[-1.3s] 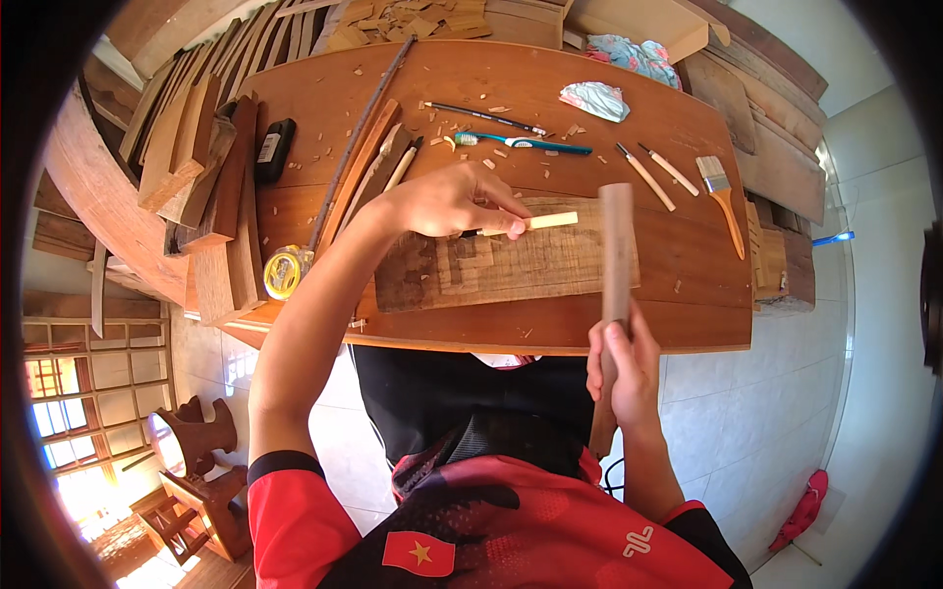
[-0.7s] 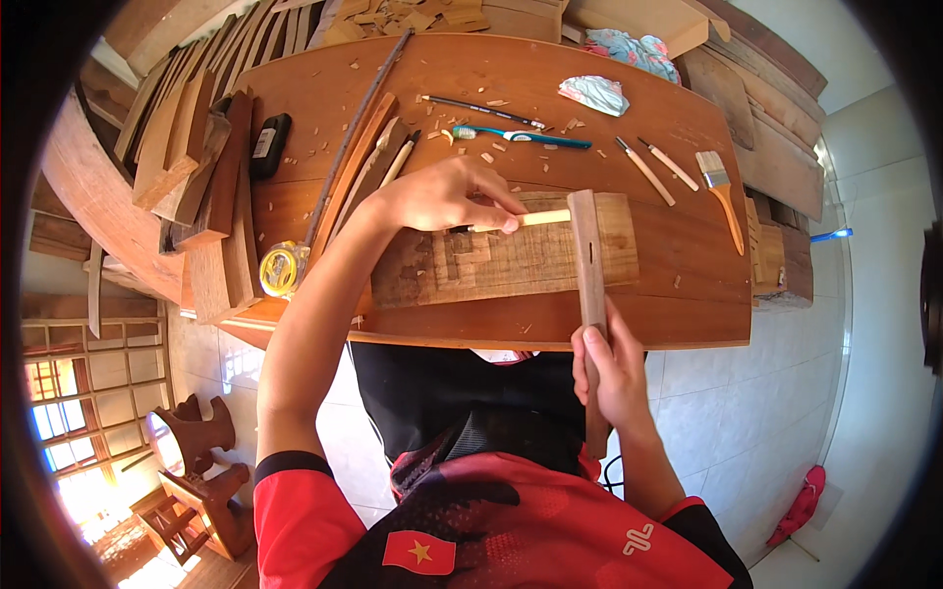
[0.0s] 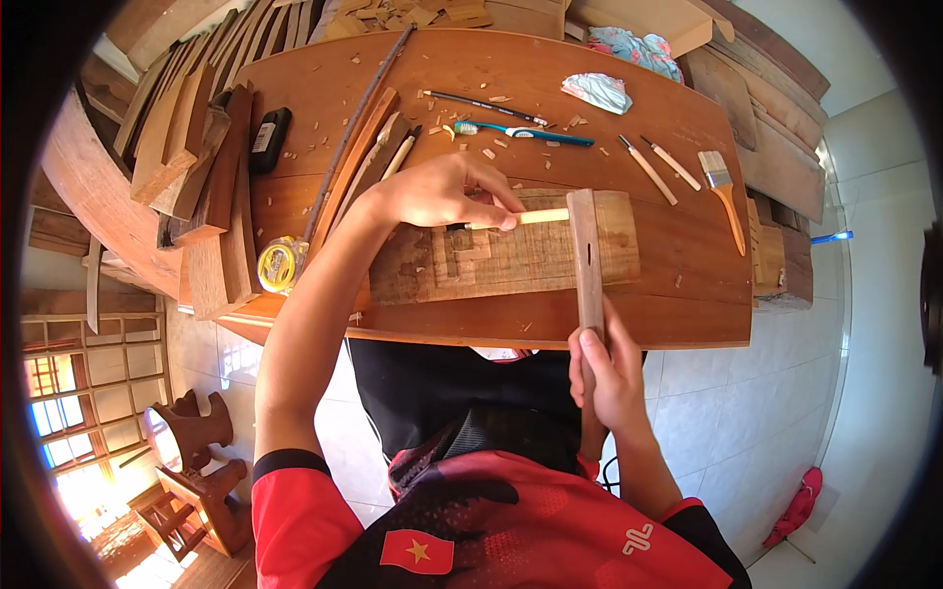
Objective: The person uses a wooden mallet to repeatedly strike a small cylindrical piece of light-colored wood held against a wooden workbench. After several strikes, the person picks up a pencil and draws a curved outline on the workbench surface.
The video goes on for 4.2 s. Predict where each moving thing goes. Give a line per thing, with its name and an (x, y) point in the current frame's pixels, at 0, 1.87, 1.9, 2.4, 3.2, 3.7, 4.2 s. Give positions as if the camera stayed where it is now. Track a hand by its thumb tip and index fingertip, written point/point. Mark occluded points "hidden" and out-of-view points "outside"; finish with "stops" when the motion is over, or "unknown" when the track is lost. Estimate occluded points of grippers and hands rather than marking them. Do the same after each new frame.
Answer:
long wooden mallet stick: (591, 305) (596, 315) (582, 320) (603, 320) (585, 310) (597, 278) (635, 235)
chisel with pale cylindrical handle: (517, 218) (514, 217) (512, 218) (511, 225) (401, 134) (438, 200) (447, 207)
left hand: (514, 229)/(516, 219) (504, 228)/(504, 214) (504, 229)/(504, 215) (500, 234)/(497, 223) (393, 159)/(405, 171) (432, 227)/(417, 214) (427, 229)/(424, 218)
right hand: (599, 324)/(596, 286) (577, 333)/(583, 291) (579, 332)/(586, 290) (582, 334)/(589, 292) (578, 332)/(578, 290) (596, 311)/(601, 266) (630, 262)/(634, 218)

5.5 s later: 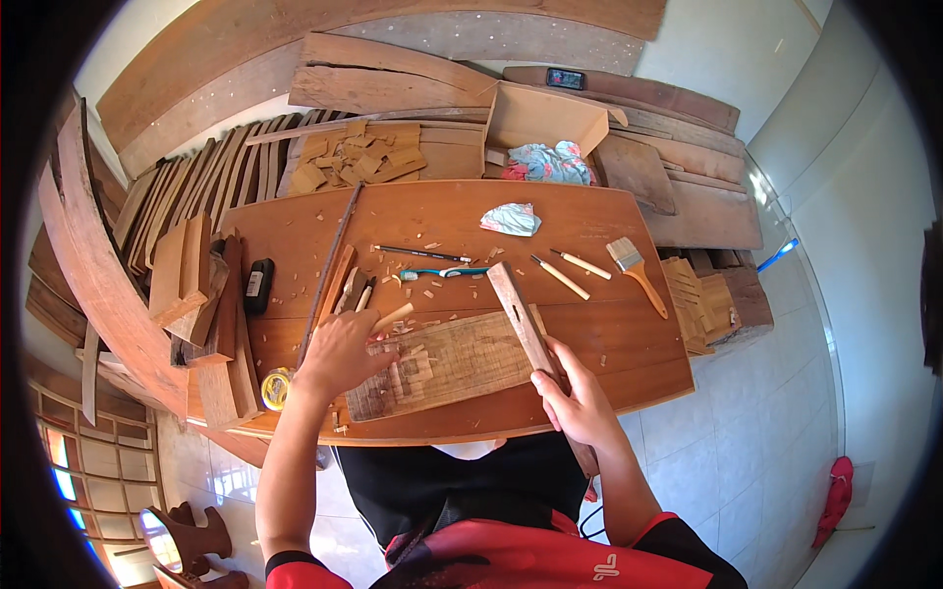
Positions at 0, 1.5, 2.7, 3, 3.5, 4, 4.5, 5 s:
long wooden mallet stick: (535, 353) (512, 375) (514, 378) (519, 373) (521, 375) (523, 382) stops
chisel with pale cylindrical handle: (383, 321) (419, 328) (399, 325) (404, 325) (414, 315) (416, 288) (448, 313) (455, 309)
left hand: (394, 360)/(373, 338) (423, 352)/(406, 335) (397, 334)/(381, 329) (408, 336)/(392, 327) (411, 330)/(401, 324) (409, 303)/(404, 320) (449, 329)/(458, 314) (454, 313)/(472, 306)
right hand: (534, 376)/(537, 346) (509, 401)/(516, 366) (511, 401)/(519, 367) (515, 404)/(520, 371) stops

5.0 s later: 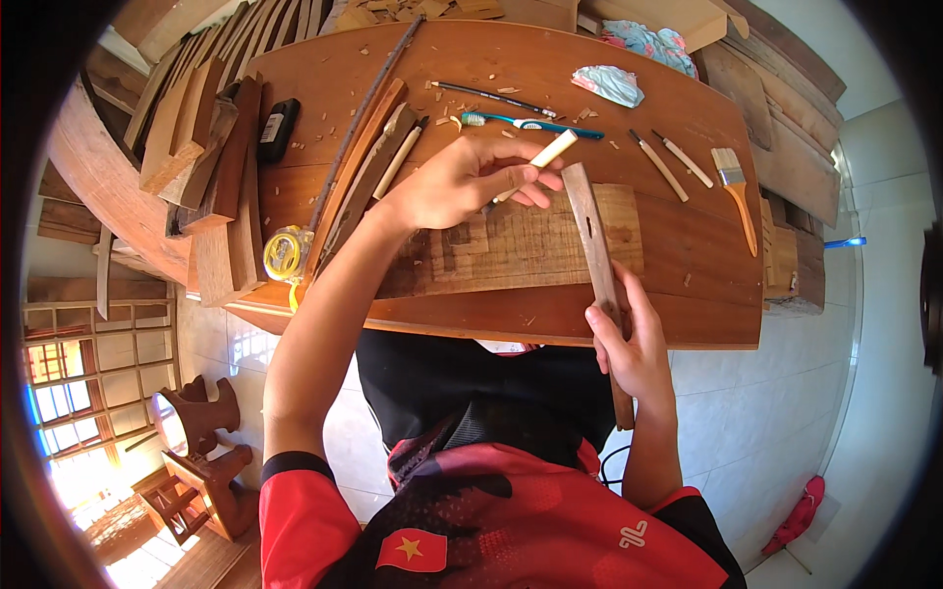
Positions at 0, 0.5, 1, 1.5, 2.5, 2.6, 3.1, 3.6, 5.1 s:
long wooden mallet stick: (604, 287) (610, 279) (626, 281) (623, 283) (632, 283) (631, 284) (680, 300) (645, 303) (610, 318)
chisel with pale cylindrical handle: (535, 166) (542, 170) (553, 175) (547, 188) (538, 187) (541, 193) (555, 200) (552, 202) (549, 204)
left hand: (535, 172)/(558, 168) (533, 183)/(560, 181) (546, 177)/(579, 184) (543, 189)/(575, 197) (517, 202)/(545, 193) (519, 205)/(546, 195) (527, 206)/(553, 195) (533, 209)/(558, 200) (527, 212)/(548, 200)
right hand: (590, 309)/(603, 265) (595, 309)/(609, 268) (628, 300)/(624, 261) (624, 299)/(621, 263) (631, 308)/(629, 266) (631, 308)/(629, 266) (654, 325)/(665, 278) (643, 325)/(649, 280) (615, 338)/(610, 304)

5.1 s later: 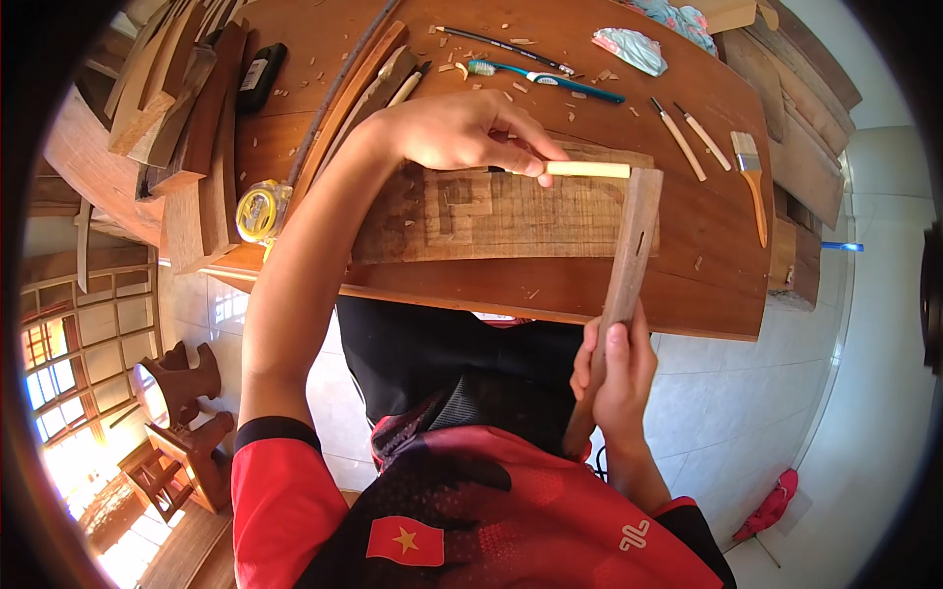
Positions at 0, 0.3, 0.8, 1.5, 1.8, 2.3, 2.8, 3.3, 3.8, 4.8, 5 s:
long wooden mallet stick: (620, 299) (639, 301) (606, 313) (625, 302) (609, 304) (609, 303) (608, 303) (606, 300) (604, 299) (605, 300) (630, 297)
chisel with pale cylindrical handle: (564, 168) (563, 172) (562, 173) (564, 172) (560, 171) (557, 172) (554, 173) (549, 173) (546, 174) stops
left hand: (539, 173)/(562, 163) (541, 175)/(562, 165) (540, 178)/(559, 164) (539, 177)/(558, 166) (542, 177)/(561, 167) (536, 174)/(559, 166) (537, 178)/(553, 169) (543, 177)/(550, 165) (543, 178)/(547, 166) stops

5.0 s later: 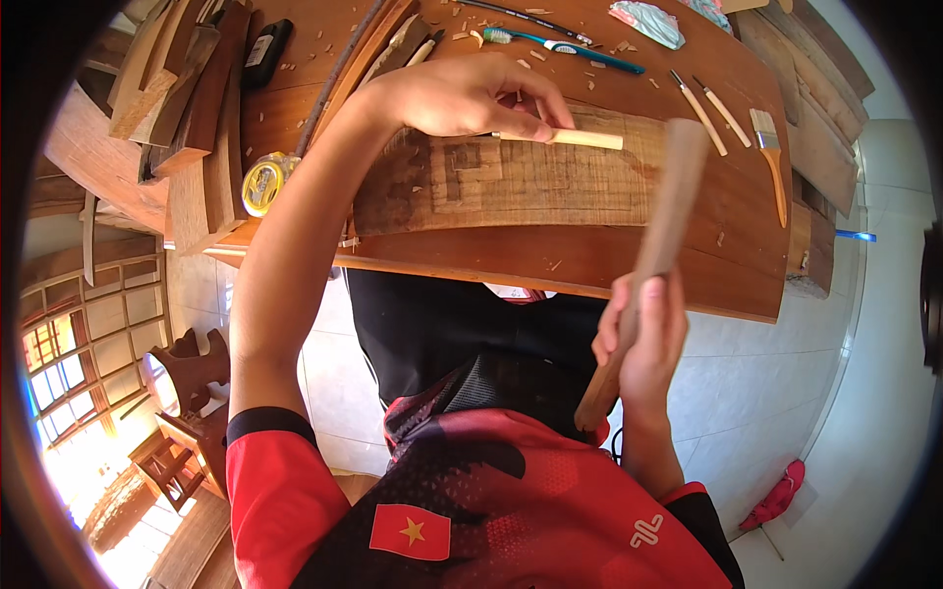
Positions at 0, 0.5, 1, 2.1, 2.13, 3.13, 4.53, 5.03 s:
long wooden mallet stick: (651, 268) (645, 259) (638, 259) (751, 239) (754, 238) (745, 226) (689, 119) (716, 182)
chisel with pale cylindrical handle: (557, 135) (556, 134) (545, 141) (462, 112) (460, 111) (350, 64) (453, 140) (396, 47)
left hand: (548, 140)/(557, 132) (542, 137)/(558, 130) (529, 141)/(547, 134) (471, 139)/(445, 114) (471, 135)/(444, 113) (384, 66)/(367, 62) (457, 141)/(432, 143) (396, 70)/(404, 65)
right hand: (640, 280)/(634, 238) (642, 279)/(626, 240) (625, 284)/(624, 233) (744, 264)/(737, 216) (746, 263)/(739, 216) (742, 251)/(736, 206) (679, 128)/(693, 108) (711, 192)/(721, 168)

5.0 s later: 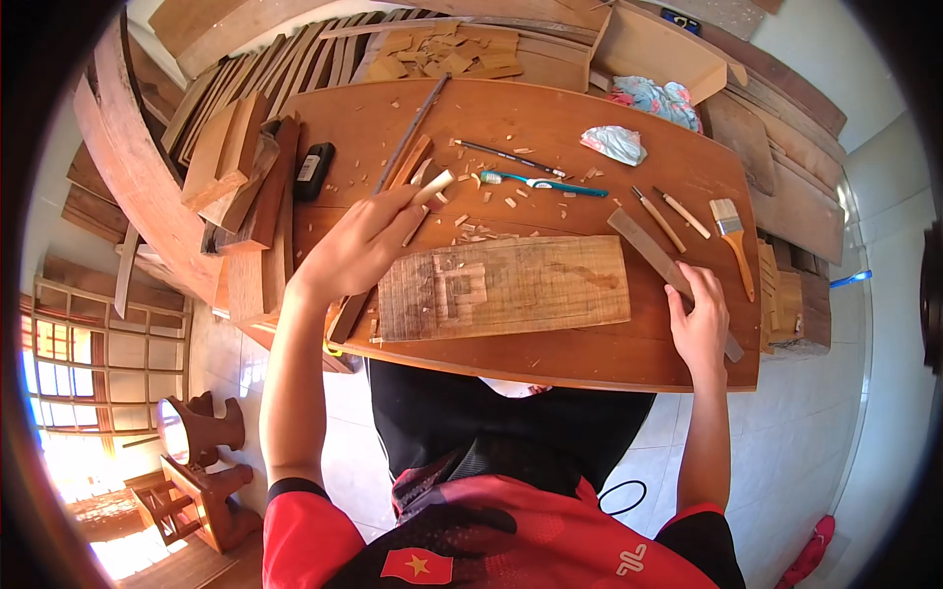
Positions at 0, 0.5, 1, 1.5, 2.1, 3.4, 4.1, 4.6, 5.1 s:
long wooden mallet stick: (678, 280) (676, 281) (657, 286) stops
chisel with pale cylindrical handle: (418, 197) (381, 225) (542, 281) (564, 268) (519, 265) (517, 262) (526, 267) stops
left hand: (418, 217)/(424, 210) (378, 247)/(386, 225) (520, 292)/(530, 233) (421, 286)/(409, 262) (405, 268)/(418, 254) (414, 266)/(432, 254) (477, 244)/(489, 239) (504, 281)/(511, 270) (505, 281)/(510, 271)
right hand: (674, 289)/(682, 266) (673, 290)/(680, 268) (565, 289)/(577, 232) (573, 262)/(568, 262) (529, 269)/(528, 261) (527, 260)/(525, 256) (537, 270)/(533, 263) (534, 277)/(530, 265) (585, 282)/(586, 259)

